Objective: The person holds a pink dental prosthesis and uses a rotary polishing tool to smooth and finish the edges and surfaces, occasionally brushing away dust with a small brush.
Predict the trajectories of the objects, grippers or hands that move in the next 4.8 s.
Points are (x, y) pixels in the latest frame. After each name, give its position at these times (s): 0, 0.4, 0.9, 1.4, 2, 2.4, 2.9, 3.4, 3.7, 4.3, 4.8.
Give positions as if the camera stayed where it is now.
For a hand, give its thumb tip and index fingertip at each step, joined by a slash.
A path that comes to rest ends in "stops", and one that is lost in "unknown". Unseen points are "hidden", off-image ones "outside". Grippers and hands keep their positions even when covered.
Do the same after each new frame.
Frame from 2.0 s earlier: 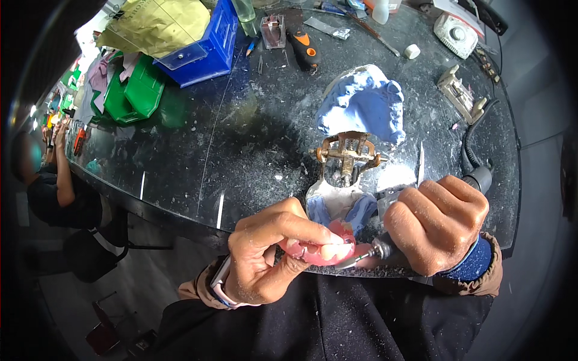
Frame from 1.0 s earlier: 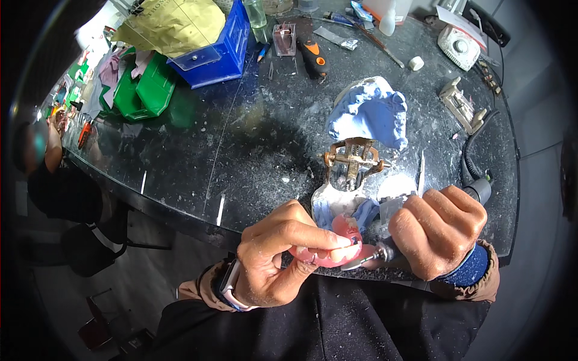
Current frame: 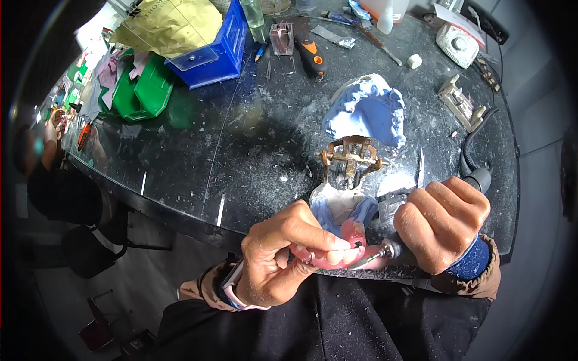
pink dental prosthesis: (333, 252) (335, 249) (338, 246) (347, 240) (347, 234) (343, 224) (342, 218) (339, 222) stops
rotary polishing handpiece with cord: (426, 221) (424, 226) (424, 226) (420, 231) (413, 232) (406, 238) (403, 239) stops
left hand: (329, 258)/(335, 244) (333, 255)/(336, 242) (329, 253)/(332, 236) (331, 249)/(334, 240) (328, 243)/(334, 232) (328, 254)/(327, 232) (322, 241)/(332, 230) (331, 251)/(333, 234) (330, 252)/(328, 236) (330, 249)/(326, 230) (330, 254)/(331, 235)
right hand: (372, 231)/(419, 227) (404, 234)/(418, 231) (403, 230)/(417, 230) (353, 251)/(412, 229) (355, 244)/(404, 225) (350, 256)/(400, 233) (343, 259)/(397, 238) (349, 258)/(385, 231) (340, 262)/(391, 240) stops

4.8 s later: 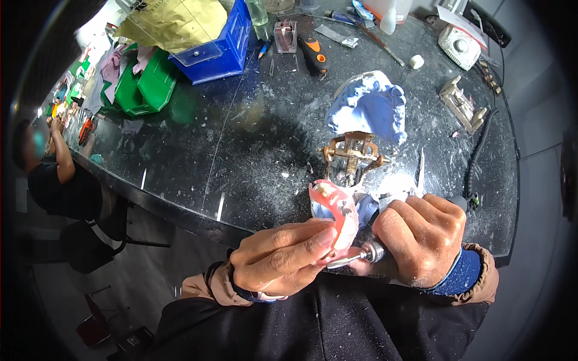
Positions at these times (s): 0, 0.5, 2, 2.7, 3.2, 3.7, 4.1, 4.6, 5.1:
pink dental prosthesis: (341, 219) (336, 226) (383, 246) (372, 226) (337, 216) (323, 252) (321, 256) (317, 249) (316, 257)
rotary polishing handpiece with cord: (399, 237) (404, 240) (420, 239) (441, 255) (422, 254) (410, 248) (392, 246) (389, 255) (411, 228)
left hand: (330, 250)/(332, 230) (341, 251)/(316, 220) (355, 285)/(356, 272) (359, 264)/(357, 259) (326, 255)/(342, 179) (330, 299)/(312, 276) (332, 278)/(312, 272) (341, 264)/(308, 265) (331, 270)/(310, 273)
right hand: (342, 258)/(392, 234) (352, 252)/(391, 227) (355, 272)/(400, 234) (366, 279)/(395, 244) (385, 265)/(357, 248) (353, 296)/(401, 243) (344, 289)/(389, 241) (341, 297)/(382, 249) (353, 272)/(404, 220)

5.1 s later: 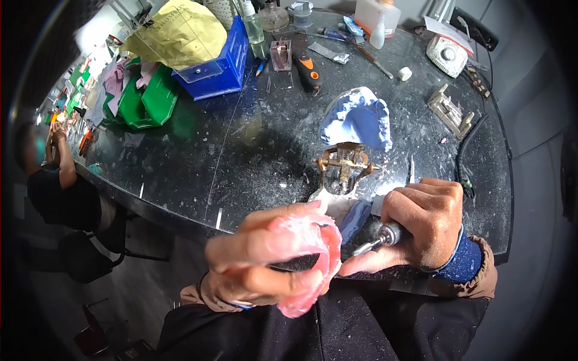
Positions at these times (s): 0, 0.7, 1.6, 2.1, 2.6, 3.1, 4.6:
pink dental prosthesis: (312, 255) (313, 272) (314, 243) (314, 236) (341, 253) (339, 245) (372, 235)
rotary polishing handpiece with cord: (400, 228) (393, 241) (385, 248) (406, 249) (429, 228) (438, 229) (413, 229)
left hand: (327, 269)/(307, 269) (322, 276)/(312, 282) (338, 283)/(292, 225) (317, 297)/(302, 213) (330, 276)/(353, 239) (293, 243)/(352, 211) (378, 277)/(379, 190)
right hand: (348, 272)/(393, 222) (339, 275)/(392, 235) (339, 292)/(377, 245) (356, 285)/(379, 235) (378, 278)/(371, 257) (377, 280)/(375, 244) (377, 289)/(384, 225)

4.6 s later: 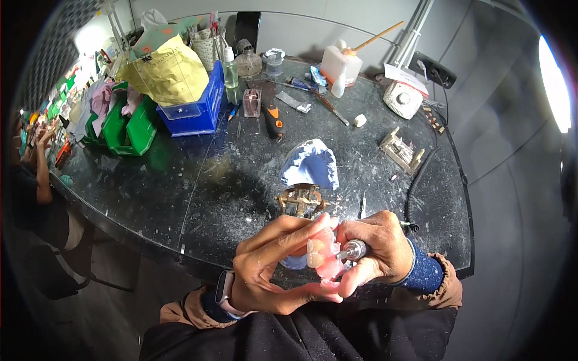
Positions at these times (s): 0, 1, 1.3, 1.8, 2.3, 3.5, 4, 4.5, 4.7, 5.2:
pink dental prosthesis: (325, 253) (324, 256) (327, 257) (327, 258) (323, 255) (323, 245) (317, 243) (316, 245) stops
rotary polishing handpiece with cord: (360, 247) (358, 251) (361, 256) (361, 250) (379, 246) (386, 233) (382, 231) (358, 246) (354, 247) (354, 250)
left hand: (335, 289)/(328, 216) (332, 286)/(327, 219) (334, 291)/(329, 221) (331, 286)/(326, 226) (324, 273)/(319, 224) (322, 281)/(311, 212) (317, 280)/(302, 209) (310, 299)/(304, 217) (307, 287)/(304, 218) (307, 288)/(306, 219)
right hand: (335, 297)/(336, 247) (334, 303)/(337, 250) (335, 307)/(338, 250) (340, 301)/(344, 246) (337, 290)/(353, 253) (347, 252)/(337, 247) (336, 256)/(333, 245) (326, 285)/(351, 244) stops

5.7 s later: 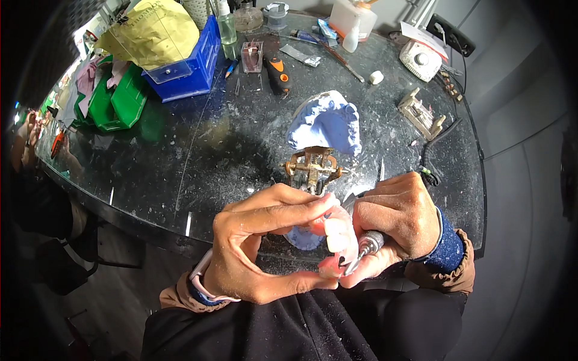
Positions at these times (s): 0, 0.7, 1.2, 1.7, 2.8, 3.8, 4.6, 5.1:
pink dental prosthesis: (338, 237) (334, 236) (335, 235) (345, 238) (340, 229) (304, 207) (283, 232) (299, 218)
rotary polishing handpiece with cord: (377, 237) (389, 224) (390, 223) (391, 230) (387, 238) (409, 228) (390, 234) (405, 238)
left hand: (322, 288)/(326, 201) (316, 279)/(321, 203) (316, 279)/(321, 202) (334, 289)/(341, 203) (336, 288)/(336, 192) (332, 261)/(293, 160) (327, 251)/(242, 230) (307, 257)/(258, 236)
right hand: (340, 283)/(367, 234) (342, 272)/(388, 225) (339, 268)/(393, 223) (343, 281)/(389, 227) (351, 289)/(369, 236) (345, 241)/(357, 233) (332, 270)/(351, 228) (355, 236)/(349, 219)

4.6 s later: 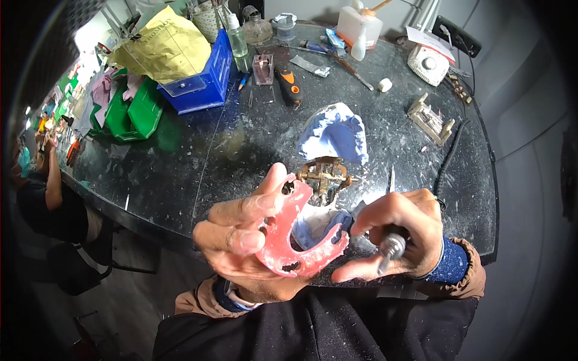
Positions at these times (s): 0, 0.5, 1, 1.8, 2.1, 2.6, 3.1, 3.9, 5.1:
pink dental prosthesis: (294, 236) (309, 224) (311, 232) (286, 205) (282, 201) (292, 233) (297, 232) (295, 214) (289, 220)
rotary polishing handpiece with cord: (396, 239) (411, 243) (407, 215) (490, 173) hidden (381, 202) (373, 216) (367, 215) (388, 218)
left hand: (335, 256)/(255, 234) (316, 261)/(270, 240) (322, 268)/(281, 256) (293, 243)/(248, 172) (248, 232)/(276, 152) (324, 276)/(253, 192) (329, 269)/(263, 188) (299, 244)/(278, 153) (323, 254)/(244, 180)
right hand: (340, 273)/(359, 233) (364, 241)/(356, 225) (346, 253)/(397, 216) (510, 194)/(485, 130) unknown

